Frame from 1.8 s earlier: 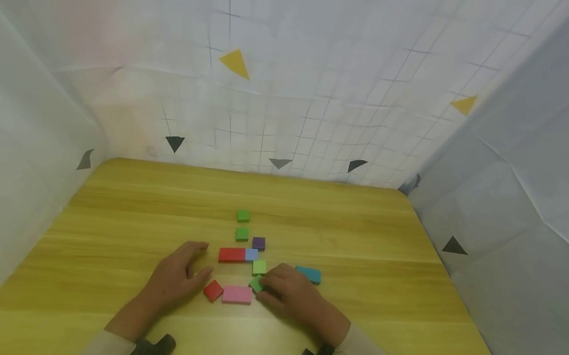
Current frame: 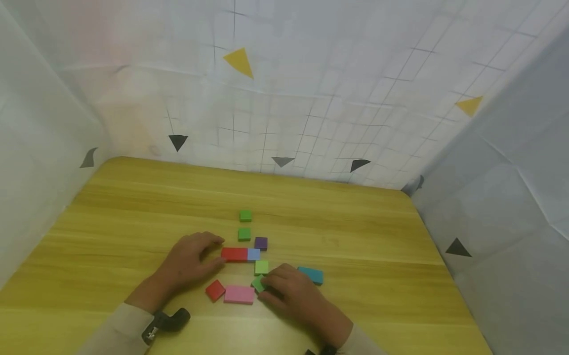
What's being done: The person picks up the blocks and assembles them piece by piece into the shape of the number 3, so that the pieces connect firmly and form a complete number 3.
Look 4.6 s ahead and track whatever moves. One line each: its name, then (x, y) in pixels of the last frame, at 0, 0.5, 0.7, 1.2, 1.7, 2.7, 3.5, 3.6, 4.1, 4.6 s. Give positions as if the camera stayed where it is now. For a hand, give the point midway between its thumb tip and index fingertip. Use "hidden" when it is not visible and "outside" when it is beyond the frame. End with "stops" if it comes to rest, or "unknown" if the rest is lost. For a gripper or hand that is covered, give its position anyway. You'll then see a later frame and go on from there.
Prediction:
right hand: (266, 291) (266, 291) (266, 291) (265, 290) (268, 288) (273, 266) (266, 246) (265, 245) (265, 243) (256, 234)

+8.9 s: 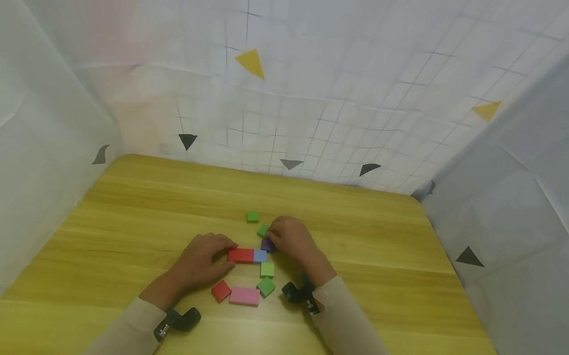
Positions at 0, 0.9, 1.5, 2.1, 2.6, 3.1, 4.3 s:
right hand: (273, 235) (276, 232) (284, 243) (294, 248) (300, 252) (307, 256) (329, 269)

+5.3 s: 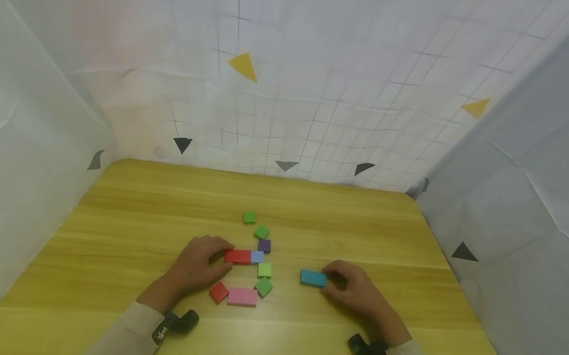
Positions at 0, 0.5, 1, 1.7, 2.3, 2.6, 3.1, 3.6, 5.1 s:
long teal block: (313, 279) (313, 278) (313, 275) (312, 267) (305, 263) (301, 261) (297, 259) (296, 255) (288, 247)
right hand: (327, 282) (328, 281) (328, 278) (326, 272) (319, 269) (316, 267) (312, 264) (311, 262) (303, 253)

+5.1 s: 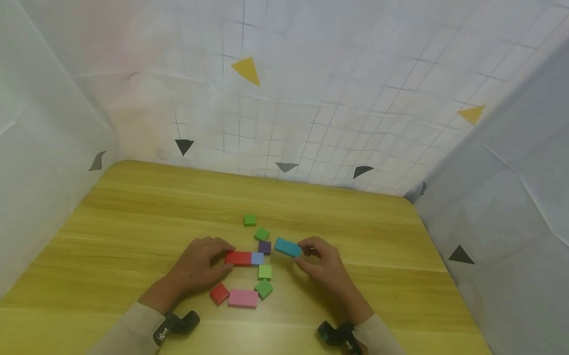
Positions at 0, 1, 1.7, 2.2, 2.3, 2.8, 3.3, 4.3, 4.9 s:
long teal block: (288, 248) (276, 241) (268, 238) (261, 237) (261, 237) (256, 234) (255, 231) (252, 224) (253, 223)
right hand: (303, 254) (291, 247) (282, 243) (277, 242) (276, 241) (270, 239) (268, 235) (265, 227) (267, 225)

